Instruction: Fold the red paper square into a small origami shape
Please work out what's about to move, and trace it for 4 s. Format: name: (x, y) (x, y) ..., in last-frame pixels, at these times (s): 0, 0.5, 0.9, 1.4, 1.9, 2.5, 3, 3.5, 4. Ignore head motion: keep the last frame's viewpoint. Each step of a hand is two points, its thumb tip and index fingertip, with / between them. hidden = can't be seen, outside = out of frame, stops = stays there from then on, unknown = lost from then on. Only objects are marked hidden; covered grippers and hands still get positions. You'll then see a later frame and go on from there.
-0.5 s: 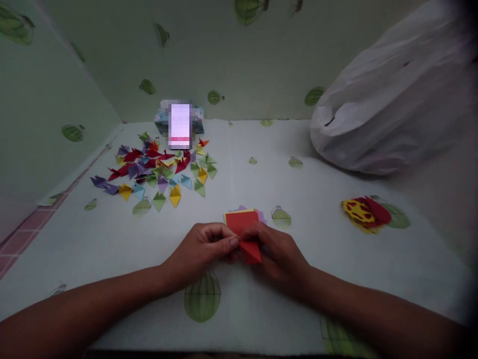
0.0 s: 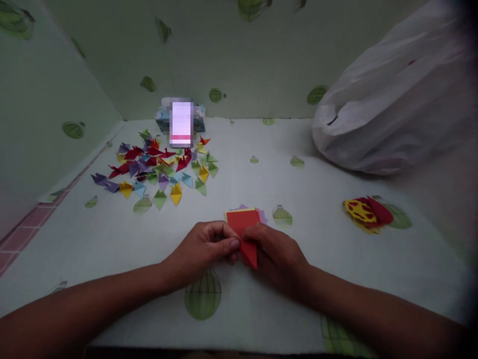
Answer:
red folded origami paper: (249, 252) (243, 233) (239, 223) (244, 224) (241, 227) (241, 229) (242, 232) (239, 247) (238, 251)
left hand: (242, 243)/(238, 247) (237, 229)/(234, 230) (229, 222)/(228, 224) (241, 239)/(236, 214) (239, 237)/(237, 222) (239, 239)/(237, 224) (235, 229)/(239, 227) (244, 239)/(243, 248) (244, 242)/(239, 256)
right hand: (249, 241)/(249, 255) (253, 230)/(253, 220) (242, 252)/(248, 231) (251, 234)/(248, 238) (253, 228)/(255, 240) (253, 233)/(259, 238) (250, 234)/(259, 238) (246, 244)/(252, 251) (245, 247)/(254, 255)

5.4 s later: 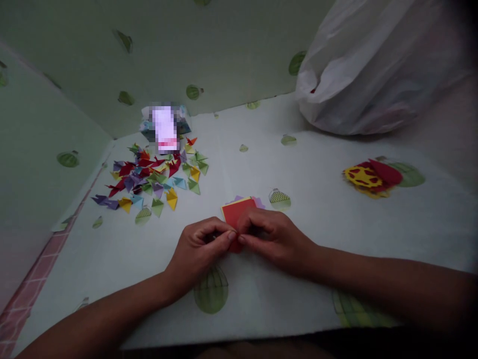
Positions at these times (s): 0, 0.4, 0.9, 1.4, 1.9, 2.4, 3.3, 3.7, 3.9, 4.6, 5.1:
red folded origami paper: (235, 243) (239, 242) (237, 242) (237, 237) (236, 233) (238, 229) (233, 225) (232, 229) (233, 231) (232, 234) (232, 227)
left hand: (235, 234)/(237, 243) (238, 237)/(239, 242) (234, 231)/(235, 240) (236, 228)/(234, 237) (233, 223)/(231, 234) (239, 230)/(234, 238) (225, 218)/(234, 229) (227, 224)/(234, 226) (226, 226)/(233, 228) (229, 230)/(231, 231) (224, 223)/(233, 223)
right hand: (239, 237)/(245, 243) (241, 234)/(245, 243) (237, 238)/(248, 248) (232, 240)/(247, 247) (231, 245)/(242, 249) (236, 238)/(247, 246) (242, 224)/(244, 230) (240, 225)/(241, 233) (240, 226)/(240, 233) (239, 231)/(239, 237) (240, 223)/(241, 230)

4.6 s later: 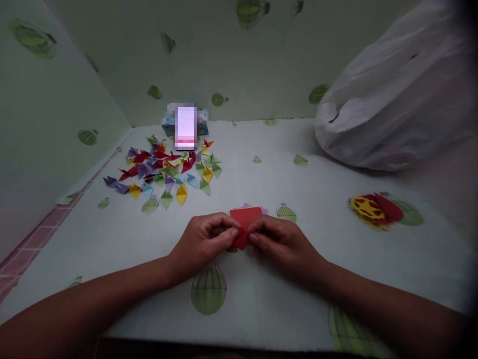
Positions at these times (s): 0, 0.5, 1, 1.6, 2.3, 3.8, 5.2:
red folded origami paper: (242, 237) (244, 231) (246, 229) (245, 226) (244, 228) (247, 234) (251, 234)
left hand: (240, 233)/(241, 234) (239, 225)/(245, 227) (242, 230)/(246, 225) (244, 235)/(241, 219) (242, 230)/(239, 227) (240, 236)/(243, 230) (242, 235)/(243, 231)
right hand: (249, 236)/(247, 242) (252, 228)/(251, 235) (252, 226)/(255, 231) (251, 224)/(255, 232) (249, 229)/(255, 231) (256, 232)/(259, 243) (260, 227)/(259, 237)

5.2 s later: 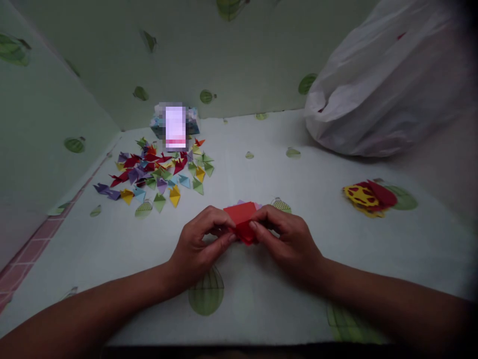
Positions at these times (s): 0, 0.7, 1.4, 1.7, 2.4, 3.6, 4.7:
left hand: (234, 234)/(235, 229) (236, 235)/(238, 232) (237, 237)/(241, 236) (236, 235)/(238, 240) (235, 240)/(239, 247) (232, 234)/(231, 244) (234, 237)/(234, 247)
right hand: (253, 224)/(252, 234) (250, 227)/(250, 237) (246, 231)/(247, 240) (245, 231)/(247, 243) (243, 235)/(243, 243) stops

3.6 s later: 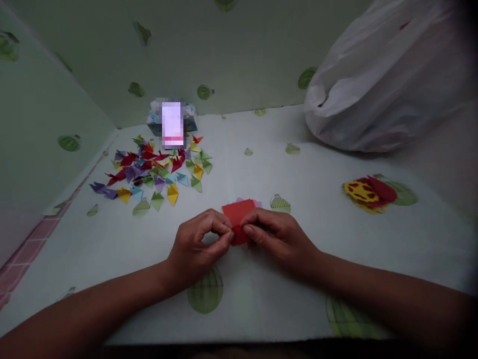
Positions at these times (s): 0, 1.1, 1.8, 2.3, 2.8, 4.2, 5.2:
red folded origami paper: (238, 234) (237, 236) (238, 242) (240, 233) (237, 228) (235, 224) (228, 217)
left hand: (231, 232)/(230, 242) (232, 234)/(233, 245) (234, 240)/(234, 247) (234, 231)/(233, 235) (236, 226)/(231, 237) (233, 222)/(226, 215) (226, 218)/(221, 213)
right hand: (244, 228)/(244, 238) (242, 231)/(243, 238) (240, 235)/(244, 243) (244, 228)/(249, 238) (241, 225)/(252, 238) (242, 224)/(244, 218) unknown

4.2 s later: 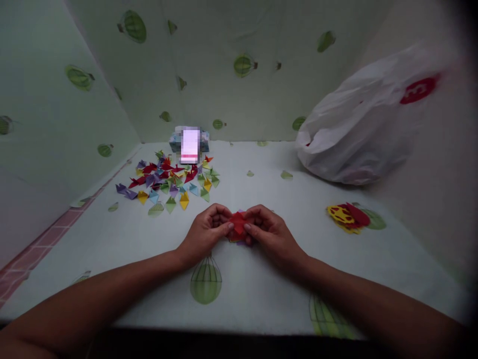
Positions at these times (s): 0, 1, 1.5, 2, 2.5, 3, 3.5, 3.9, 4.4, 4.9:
red folded origami paper: (238, 225) (233, 220) (231, 213) (229, 210) (233, 218) (234, 217) (233, 220) (234, 227) (234, 227) (236, 231)
left hand: (237, 224)/(231, 218) (231, 221)/(227, 217) (226, 215)/(221, 211) (226, 213)/(221, 210) (230, 215)/(226, 216) (233, 223)/(233, 215) (232, 220)/(230, 218) (234, 222)/(230, 223) (233, 224)/(230, 226) (234, 229)/(233, 231)

